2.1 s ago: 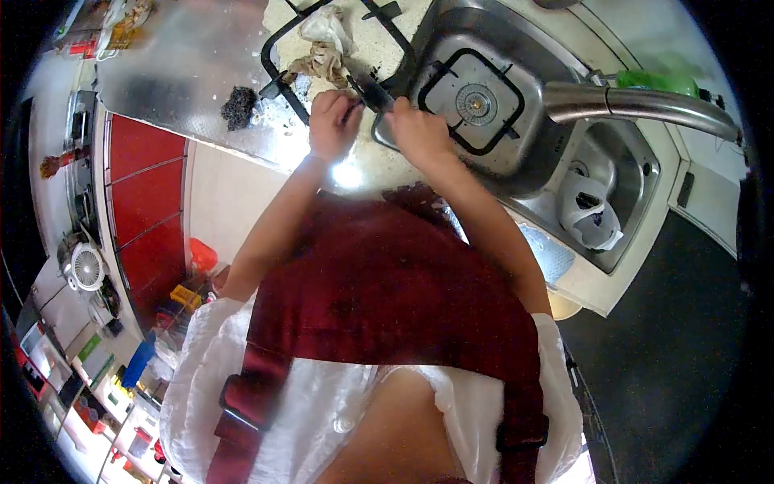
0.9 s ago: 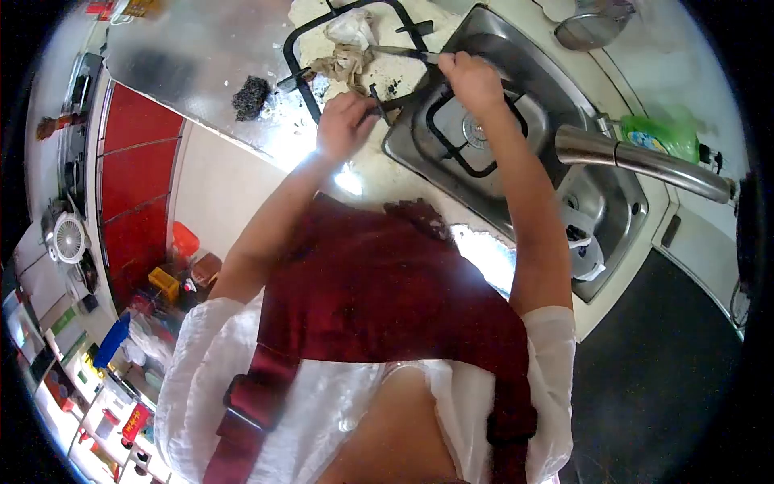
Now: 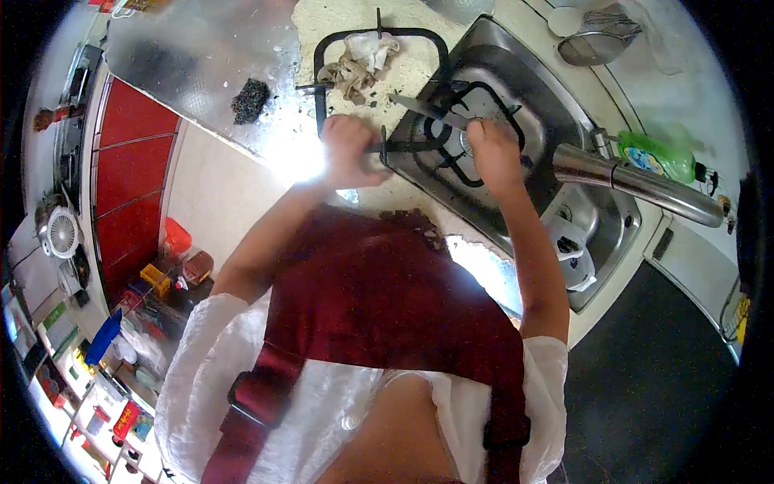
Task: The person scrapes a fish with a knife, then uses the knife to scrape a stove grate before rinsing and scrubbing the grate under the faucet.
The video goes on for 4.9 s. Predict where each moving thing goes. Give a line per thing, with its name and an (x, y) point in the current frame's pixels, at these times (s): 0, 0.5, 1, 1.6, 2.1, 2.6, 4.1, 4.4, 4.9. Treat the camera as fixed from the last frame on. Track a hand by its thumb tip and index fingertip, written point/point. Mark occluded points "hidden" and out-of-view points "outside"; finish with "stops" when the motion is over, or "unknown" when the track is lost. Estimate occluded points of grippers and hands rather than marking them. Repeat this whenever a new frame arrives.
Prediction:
kitchen knife with black handle: (441, 115) (449, 91) (490, 81) (519, 168) (507, 162) (523, 181) (511, 135) (513, 145) (511, 145)
black square stove grate: (382, 90) (379, 97) (384, 86) (410, 77) stops
stained off-white rag: (371, 48) (371, 48) (371, 48) (371, 48) (404, 64) (489, 127) hidden hidden hidden
left hand: (387, 169)/(373, 140) (368, 153)/(367, 136) (378, 147)/(383, 132) (397, 162)/(394, 131) (397, 69)/(401, 47) (474, 95)/(455, 86) (520, 135)/(526, 139) (515, 133)/(518, 133) (506, 158)/(510, 156)
right hand: (480, 136)/(479, 131) (481, 103)/(482, 100) (490, 110)/(496, 113) (515, 171)/(511, 170) (504, 165)/(497, 171) (515, 186)/(510, 188) (522, 145)/(525, 134) (517, 164)/(513, 152) (513, 152)/(522, 142)

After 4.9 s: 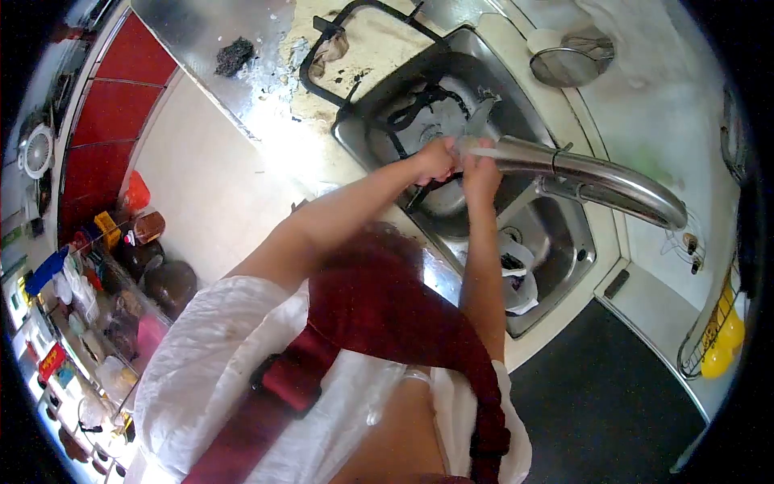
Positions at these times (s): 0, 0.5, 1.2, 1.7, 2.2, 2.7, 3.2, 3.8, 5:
kitchen knife with black handle: (464, 144) (459, 143) (452, 164) (462, 140) (479, 129) (471, 133) (469, 163) (471, 138) (474, 136)
stained off-white rag: hidden (503, 121) (498, 122) (488, 137) (481, 148) (470, 173) (477, 195) (472, 184) (472, 174)
left hand: (457, 156)/(461, 155) (462, 143)/(470, 160) (460, 173)/(457, 175) (469, 148)/(476, 145) (481, 128)/(492, 128) (473, 121)/(480, 113) (475, 115)/(479, 118) (470, 148)/(473, 152) (470, 127)/(472, 127)
right hand: (465, 152)/(476, 145) (495, 121)/(503, 116) (490, 113)/(505, 113) (486, 135)/(500, 122) (469, 152)/(481, 140) (462, 170)/(477, 157) (466, 207)/(483, 183) (475, 175)/(486, 163) (459, 171)/(476, 161)

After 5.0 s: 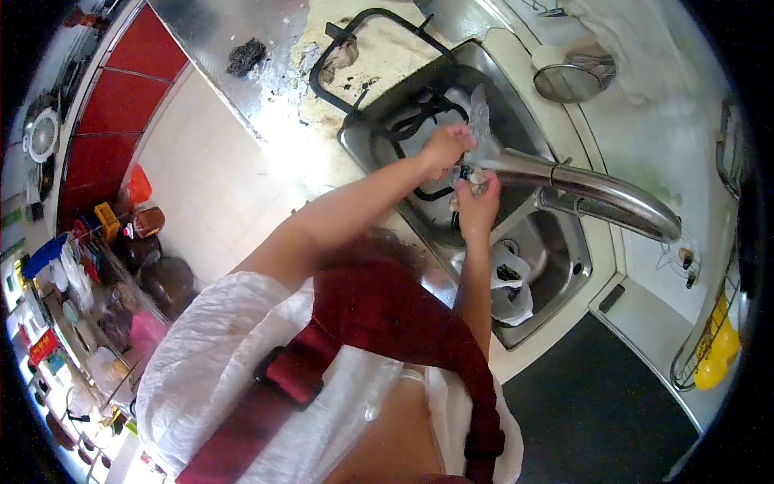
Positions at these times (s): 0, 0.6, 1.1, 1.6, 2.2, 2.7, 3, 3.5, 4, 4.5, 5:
kitchen knife with black handle: (476, 148) (487, 155) (477, 89) (494, 139) (463, 88) outside outside hidden hidden hidden hidden
stained off-white rag: (473, 185) (484, 197) (477, 157) (467, 158) (455, 159) (462, 150) (452, 147) (439, 139) (451, 150) (444, 141) (433, 134)
left hand: (473, 139)/(474, 139) (484, 171)/(486, 174) (475, 106)/(480, 105) (491, 146)/(495, 148) (463, 96)/(465, 93) outside outside unknown
right hand: (460, 181)/(478, 172) (469, 193)/(487, 188) (479, 147)/(473, 139) (492, 179)/(491, 175) (474, 148)/(471, 144) (478, 130)/(477, 131) (470, 130)/(468, 130) (456, 125)/(461, 126) (461, 142)/(463, 145) (462, 136)/(463, 131) (454, 115)/(451, 117)

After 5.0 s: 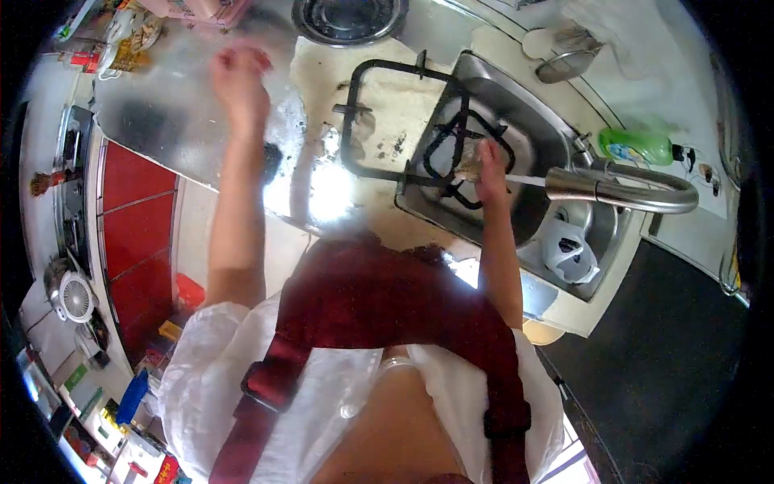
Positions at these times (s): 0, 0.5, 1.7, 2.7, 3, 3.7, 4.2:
black square stove grate: (405, 122) (406, 123) (528, 167) (514, 162) (519, 163) (518, 166) (506, 166)
stained off-white rag: (472, 165) (449, 159) (530, 193) (503, 172) (505, 135) (499, 172) (484, 178)
left hand: (245, 45)/(246, 46) (349, 123)/(328, 113) (525, 151)/(536, 157) (477, 130)/(508, 137) (485, 132)/(517, 138) (476, 143)/(505, 151) (465, 145)/(490, 150)
right hand: (483, 141)/(479, 140) (449, 147)/(453, 141) (536, 190)/(546, 170) (502, 182)/(506, 171) (502, 137)/(508, 134) (499, 174)/(504, 162) (487, 190)/(490, 176)

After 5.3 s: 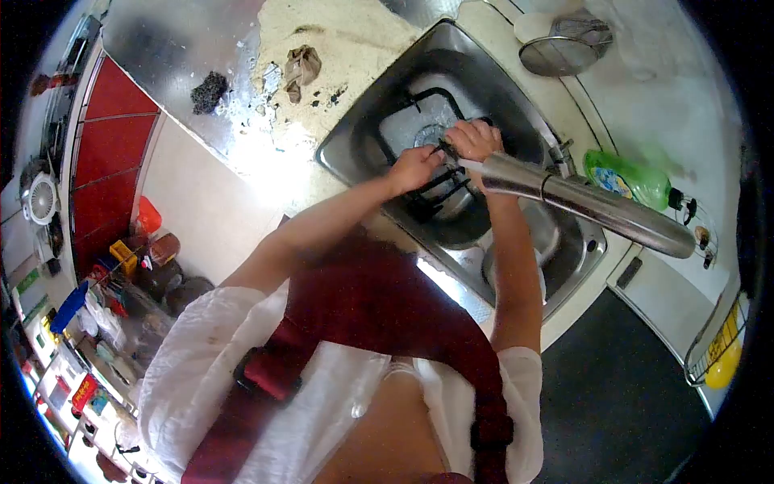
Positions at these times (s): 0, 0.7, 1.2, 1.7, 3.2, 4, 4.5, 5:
black square stove grate: (453, 173) (461, 164) (437, 179) (451, 165) (479, 171) (447, 168) (447, 177) (453, 178)
stained off-white rag: (457, 142) (483, 112) (439, 123) (434, 113) (520, 140) (473, 185) (472, 142) (489, 192)
left hand: (443, 154)/(435, 159) (440, 166)/(437, 172) (418, 171)/(437, 172) (443, 151)/(437, 171) (480, 159)/(478, 180) (468, 175)/(479, 166) (468, 184)/(478, 181) (463, 146)/(469, 155)
right hand: (456, 151)/(450, 132) (495, 108)/(501, 108) (443, 102)/(452, 108) (444, 93)/(458, 98) (523, 144)/(537, 144) (468, 186)/(483, 171) (469, 135)/(475, 142) (508, 171)/(507, 158)

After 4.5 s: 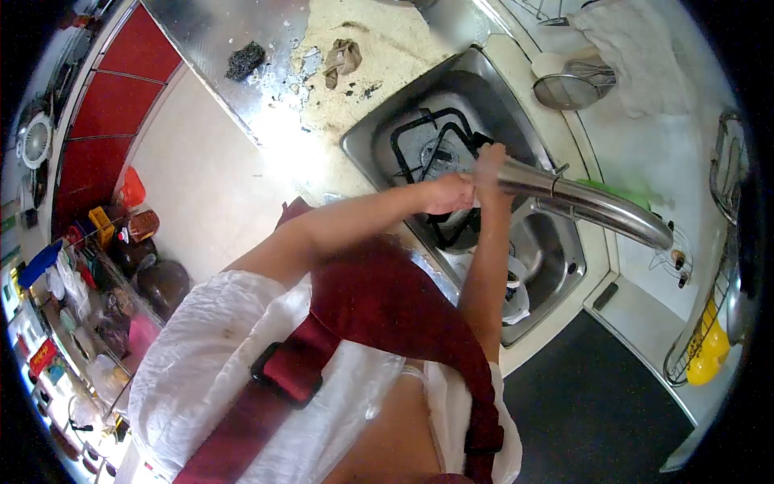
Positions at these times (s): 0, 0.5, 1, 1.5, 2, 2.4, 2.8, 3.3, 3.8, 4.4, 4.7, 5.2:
black square stove grate: (457, 181) (460, 185) (457, 171) (446, 170) (473, 168) (464, 169) (460, 172) (460, 173) (457, 172) (463, 174) (471, 176) (477, 174)
stained off-white rag: (485, 152) (490, 202) (468, 182) (468, 173) (469, 165) (469, 158) hidden hidden hidden (484, 139) (495, 131) (505, 136)
left hand: (475, 190)/(484, 189) (473, 157)/(477, 166) (463, 154)/(481, 167) (470, 162)/(472, 183) (460, 153)/(458, 185) (458, 155)/(460, 188) (461, 156)/(467, 185) (475, 166)/(482, 160) (481, 182)/(496, 170) (466, 186)/(480, 161) (470, 205)/(476, 196) (464, 201)/(469, 195)
right hand: (484, 145)/(486, 154) (510, 185)/(510, 174) (470, 177)/(484, 160) (467, 152)/(469, 146) (515, 153)/(512, 149) (458, 159)/(468, 159) (459, 150)/(472, 166) (526, 161)/(513, 151) (474, 179)/(474, 163) (494, 124)/(498, 127) (496, 120)/(503, 120) (515, 127)/(516, 130)

